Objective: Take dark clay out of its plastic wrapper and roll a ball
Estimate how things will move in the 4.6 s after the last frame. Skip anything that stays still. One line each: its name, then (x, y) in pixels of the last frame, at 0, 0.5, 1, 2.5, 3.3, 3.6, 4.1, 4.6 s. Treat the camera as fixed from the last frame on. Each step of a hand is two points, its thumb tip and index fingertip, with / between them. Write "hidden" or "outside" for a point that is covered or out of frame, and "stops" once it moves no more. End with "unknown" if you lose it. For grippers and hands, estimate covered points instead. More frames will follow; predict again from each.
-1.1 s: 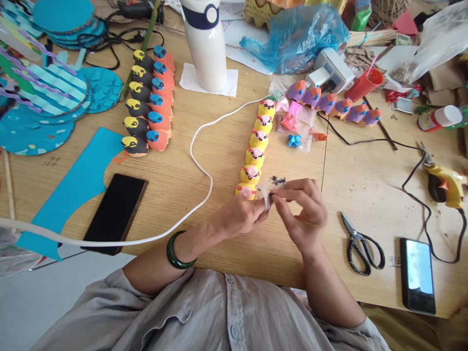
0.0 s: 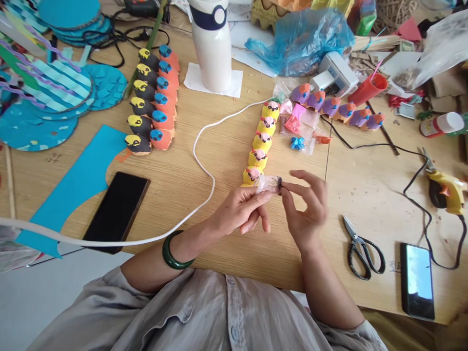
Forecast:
small clear plastic wrapper: (268, 184) (271, 185) (271, 185) (262, 185) (266, 181) (266, 184) (264, 191) (256, 179)
left hand: (273, 191)/(285, 195) (277, 194)/(284, 197) (261, 183)/(263, 173) (258, 173)/(260, 167) (265, 188)/(265, 163) (267, 190)/(267, 163) (269, 193)/(262, 186) (268, 183)/(259, 176)
right hand: (287, 189)/(285, 186) (291, 189)/(287, 187) (283, 197)/(280, 193) (279, 189)/(275, 188) (285, 181)/(280, 178) (284, 183)/(281, 181) (284, 186)/(279, 184) (280, 176)/(270, 179)

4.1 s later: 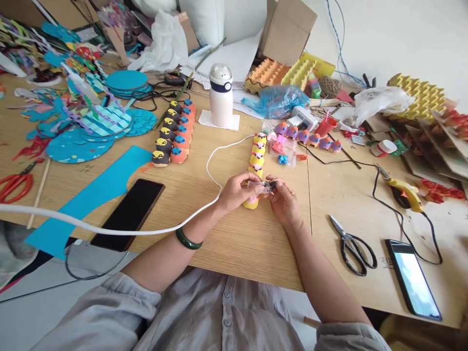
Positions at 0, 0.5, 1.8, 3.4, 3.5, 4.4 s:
small clear plastic wrapper: (261, 187) (254, 179) (263, 191) (262, 200) (263, 200) (258, 194)
lump of dark clay: (271, 185) (266, 180) (279, 180) (274, 195) (279, 191) (266, 198)
left hand: (265, 186)/(259, 184) (263, 177)/(256, 178) (272, 192)/(270, 187) (268, 200)/(265, 181) (266, 200)/(265, 181) (265, 193)/(263, 178)
right hand: (276, 182)/(272, 183) (272, 176)/(264, 180) (280, 182)/(281, 177) (279, 192)/(277, 191) (280, 191)/(278, 190) (272, 200)/(269, 196)

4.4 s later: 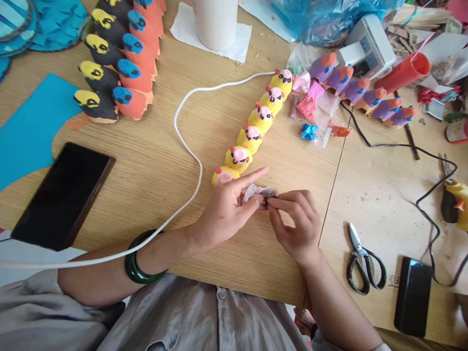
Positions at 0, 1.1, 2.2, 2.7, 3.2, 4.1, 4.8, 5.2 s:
lump of dark clay: (269, 202) (273, 197) (295, 197) (296, 200) (299, 192) (285, 207) (292, 208) (263, 211)
left hand: (269, 197)/(270, 166) (265, 190)/(266, 166) (269, 189)/(268, 166) (269, 190)/(269, 168) (275, 190)/(274, 174) (281, 192)/(251, 208) (281, 192)/(251, 210) (277, 186)/(253, 204)
right hand: (277, 205)/(274, 203) (279, 206)/(279, 191) (294, 200)/(295, 192) (288, 203)/(290, 196) (304, 192)/(298, 184) (284, 213)/(287, 206) (285, 211)/(286, 207) (270, 220)/(267, 221)

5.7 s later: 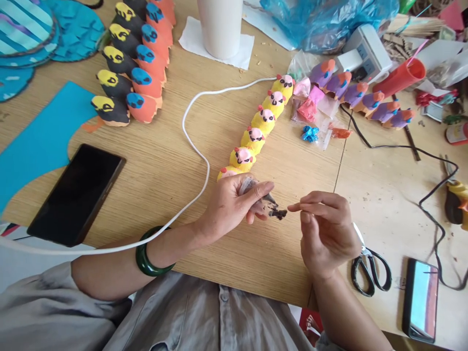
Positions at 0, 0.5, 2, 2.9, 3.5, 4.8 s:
small clear plastic wrapper: (257, 198) (255, 196) (265, 197) (264, 192) (268, 188) (270, 188)
lump of dark clay: (278, 213) (272, 212) (289, 206) (287, 197) (317, 185) (306, 184)
left hand: (279, 181)/(261, 203) (279, 179)/(256, 203) (278, 179)/(266, 201) (272, 179)/(266, 190) (278, 187)/(273, 189) (279, 189)/(273, 185)
right hand: (292, 211)/(293, 205) (271, 220)/(276, 207) (290, 211)/(294, 204) (286, 205)/(290, 191) (328, 177)/(311, 177) (305, 186)/(304, 182)

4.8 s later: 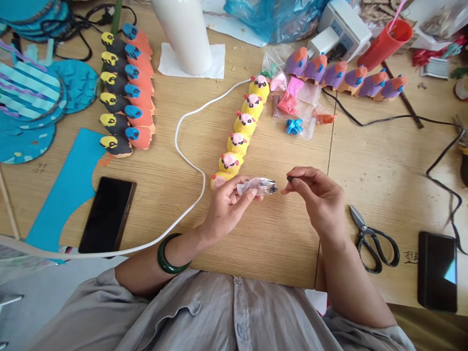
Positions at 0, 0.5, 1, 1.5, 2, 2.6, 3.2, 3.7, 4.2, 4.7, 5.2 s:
small clear plastic wrapper: (257, 187) (263, 199) (276, 184) (269, 188) (273, 196) (272, 206) (272, 203) (269, 211) (271, 208) (272, 213) (270, 196)
lump of dark clay: (290, 178) (280, 196) (293, 178) (283, 180) (291, 183) (286, 189) (290, 187) (277, 187) (295, 174) (294, 174) (297, 183)
left hand: (263, 188)/(260, 184) (255, 200)/(280, 202) (251, 188)/(261, 174) (264, 196)/(268, 173) (268, 198)/(273, 183) (261, 211)/(279, 185) (258, 219)/(283, 186) (257, 221)/(280, 222) (262, 198)/(268, 199) (269, 200)/(260, 205) (266, 189)/(259, 196)
right hand: (289, 180)/(289, 176) (283, 189)/(274, 188) (290, 180)/(293, 171) (282, 184)/(282, 175) (292, 190)/(294, 179) (286, 195)/(289, 189) (289, 193)/(292, 181) (278, 191)/(274, 187) (294, 175)/(296, 170) (291, 176)/(292, 172) (295, 186)/(298, 175)

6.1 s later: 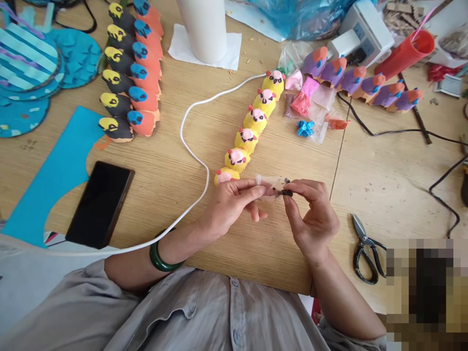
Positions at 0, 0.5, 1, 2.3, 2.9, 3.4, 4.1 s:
small clear plastic wrapper: (271, 187) (275, 188) (275, 188) (282, 185) (285, 180) (280, 186) (285, 179)
left hand: (271, 187)/(275, 189) (272, 187)/(280, 186) (267, 184)/(280, 184) (270, 190)/(270, 178) (273, 192)/(267, 175) (271, 190)/(265, 179) (273, 195)/(267, 191)
right hand: (285, 198)/(287, 187) (289, 197)/(290, 195) (292, 194)/(292, 190) (292, 186)/(291, 185) (290, 194)/(290, 191) (284, 194)/(286, 193) (294, 190)/(294, 188)

